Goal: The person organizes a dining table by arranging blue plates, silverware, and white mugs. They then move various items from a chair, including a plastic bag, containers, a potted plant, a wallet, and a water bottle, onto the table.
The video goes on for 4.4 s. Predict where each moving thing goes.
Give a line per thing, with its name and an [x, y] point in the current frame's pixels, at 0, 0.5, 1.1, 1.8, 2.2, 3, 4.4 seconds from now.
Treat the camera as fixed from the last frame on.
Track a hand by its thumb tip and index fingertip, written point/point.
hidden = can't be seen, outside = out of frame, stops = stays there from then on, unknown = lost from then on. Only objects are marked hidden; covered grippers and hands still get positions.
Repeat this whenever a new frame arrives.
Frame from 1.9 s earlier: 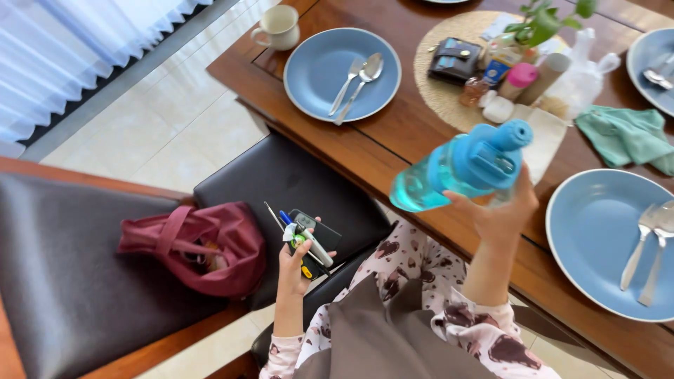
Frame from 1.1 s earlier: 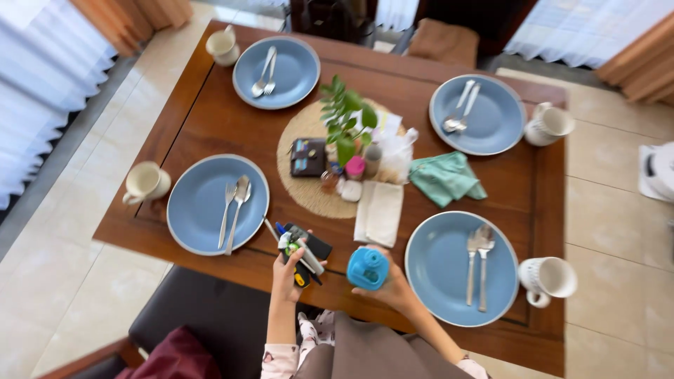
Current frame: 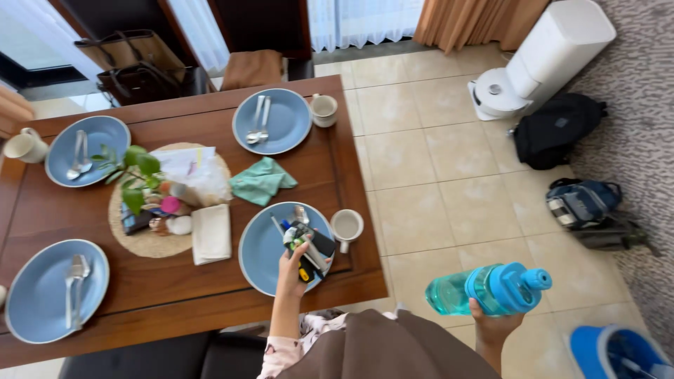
turquoise water bottle: [487, 292] [537, 242] [490, 125] [426, 18] outside outside outside
black remote control: [319, 242] [427, 200] [415, 116] [375, 55] [358, 22] outside outside
slim white remote: [316, 255] [423, 213] [416, 126] [380, 61] [365, 27] outside outside
small green and white trinket: [294, 238] [408, 194] [399, 116] [364, 64] [348, 29] outside outside
blue and black pens: [288, 227] [404, 184] [393, 108] [355, 63] [339, 29] outside outside
black and yellow screwdriver: [300, 266] [408, 219] [406, 136] [383, 73] [366, 37] outside outside
left hand: [305, 243]/[310, 233] [418, 201]/[420, 197] [412, 116]/[408, 120] [374, 56]/[366, 63] [356, 21]/[351, 30] outside outside
right hand: [473, 300]/[515, 280] [520, 245]/[559, 229] [481, 138]/[495, 115] [427, 29]/[423, 7] outside outside outside

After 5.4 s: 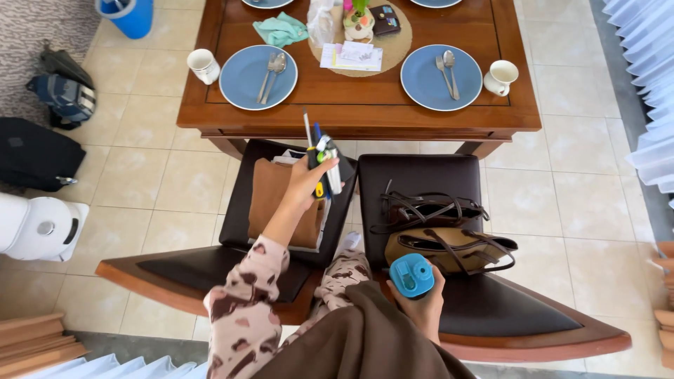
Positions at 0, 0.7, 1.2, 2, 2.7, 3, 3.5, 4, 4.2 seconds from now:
turquoise water bottle: [412, 276] [425, 258] [389, 195] [332, 94] outside outside outside outside outside
black remote control: [340, 161] [368, 158] [286, 141] [244, 145] [248, 104] [248, 89] [262, 63] [268, 48] [281, 47]
slim white remote: [333, 174] [361, 168] [285, 154] [248, 160] [256, 128] [257, 114] [268, 84] [273, 67] [285, 66]
small green and white trinket: [323, 149] [353, 150] [274, 141] [237, 153] [238, 135] [239, 121] [252, 89] [259, 72] [274, 67]
blue and black pens: [318, 135] [348, 137] [267, 132] [229, 145] [225, 132] [227, 118] [242, 83] [251, 65] [268, 58]
black and yellow screwdriver: [316, 177] [345, 173] [274, 163] [239, 174] [251, 150] [252, 135] [261, 105] [266, 88] [277, 84]
left hand: [335, 160]/[332, 155] [361, 158]/[360, 157] [283, 146]/[284, 143] [244, 156]/[248, 154] [246, 132]/[246, 134] [248, 117]/[249, 120] [261, 87]/[262, 91] [268, 69]/[269, 72] [283, 67]/[282, 69]
right hand: [391, 283]/[432, 266] [407, 273]/[451, 264] [383, 217]/[423, 206] [346, 131]/[370, 110] [332, 22]/outside [327, 16]/outside [325, 15]/outside [321, 15]/[325, 6] [298, 63]/[292, 58]

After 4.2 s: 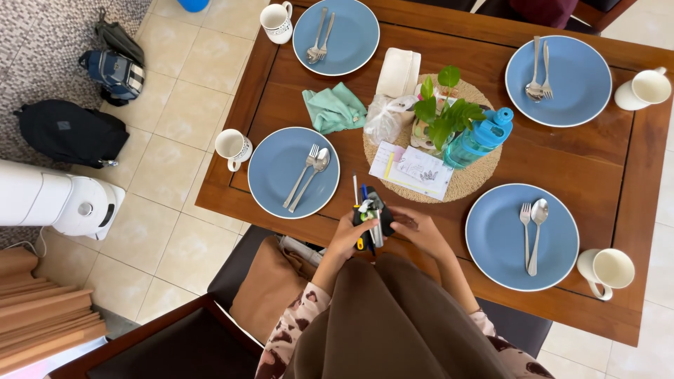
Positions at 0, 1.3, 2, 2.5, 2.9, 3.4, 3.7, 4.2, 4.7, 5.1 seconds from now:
black remote control: [381, 214] [453, 189] stops
slim white remote: [376, 231] [385, 231] [391, 222] [421, 183] [425, 180] [433, 188] stops
small green and white trinket: [366, 210] [371, 212] [368, 205] [357, 216] [358, 217] [367, 216] [376, 215] [425, 179] [413, 173] [405, 155]
blue and black pens: [365, 196] [364, 199] [361, 193] [357, 222] [357, 224] [366, 220] [365, 221] [359, 231] [356, 233] [353, 236]
black and yellow screwdriver: [359, 234] [364, 234] [365, 227] [355, 239] [355, 240] [363, 236] [363, 236] [356, 243] [351, 244] [350, 248]
left hand: [376, 220]/[376, 212] [378, 219]/[381, 210] [376, 211]/[375, 203] [363, 220]/[366, 214] [364, 222]/[366, 216] [373, 221]/[373, 210] [374, 224]/[373, 215] [364, 230]/[365, 222] [360, 232]/[360, 224] [357, 236]/[357, 228]
right hand: [395, 222]/[392, 206] [405, 215]/[405, 207] [392, 230]/[393, 216] [414, 190]/[416, 180] [419, 193]/[419, 183] [377, 236]/[378, 227] [378, 233]/[376, 228] [414, 194]/[419, 186] [405, 187]/[408, 182] [395, 166]/[398, 163]

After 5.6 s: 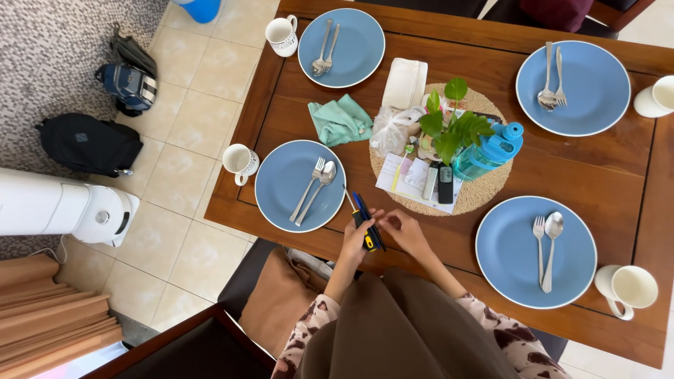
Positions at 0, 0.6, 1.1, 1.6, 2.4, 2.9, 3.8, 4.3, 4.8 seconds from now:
blue and black pens: [368, 219] [385, 215] [398, 200] [417, 186] [416, 184] [392, 162] [391, 162] [396, 169] [396, 169]
black and yellow screwdriver: [364, 232] [381, 230] [375, 226] [372, 235] [366, 237] [359, 239] [357, 244] [378, 233] [383, 214]
left hand: [371, 219]/[373, 210] [389, 219]/[390, 205] [383, 215]/[381, 200] [378, 224]/[378, 210] [372, 226]/[371, 213] [365, 229]/[363, 216] [363, 233]/[362, 221] [369, 229]/[371, 220] [376, 228]/[375, 216]
right hand: [383, 220]/[387, 214] [391, 229]/[396, 217] [397, 212]/[399, 206] [413, 193]/[421, 188] [413, 193]/[421, 184] [404, 170]/[402, 165] [399, 174]/[397, 169] [386, 195]/[388, 190] [381, 223]/[376, 204]

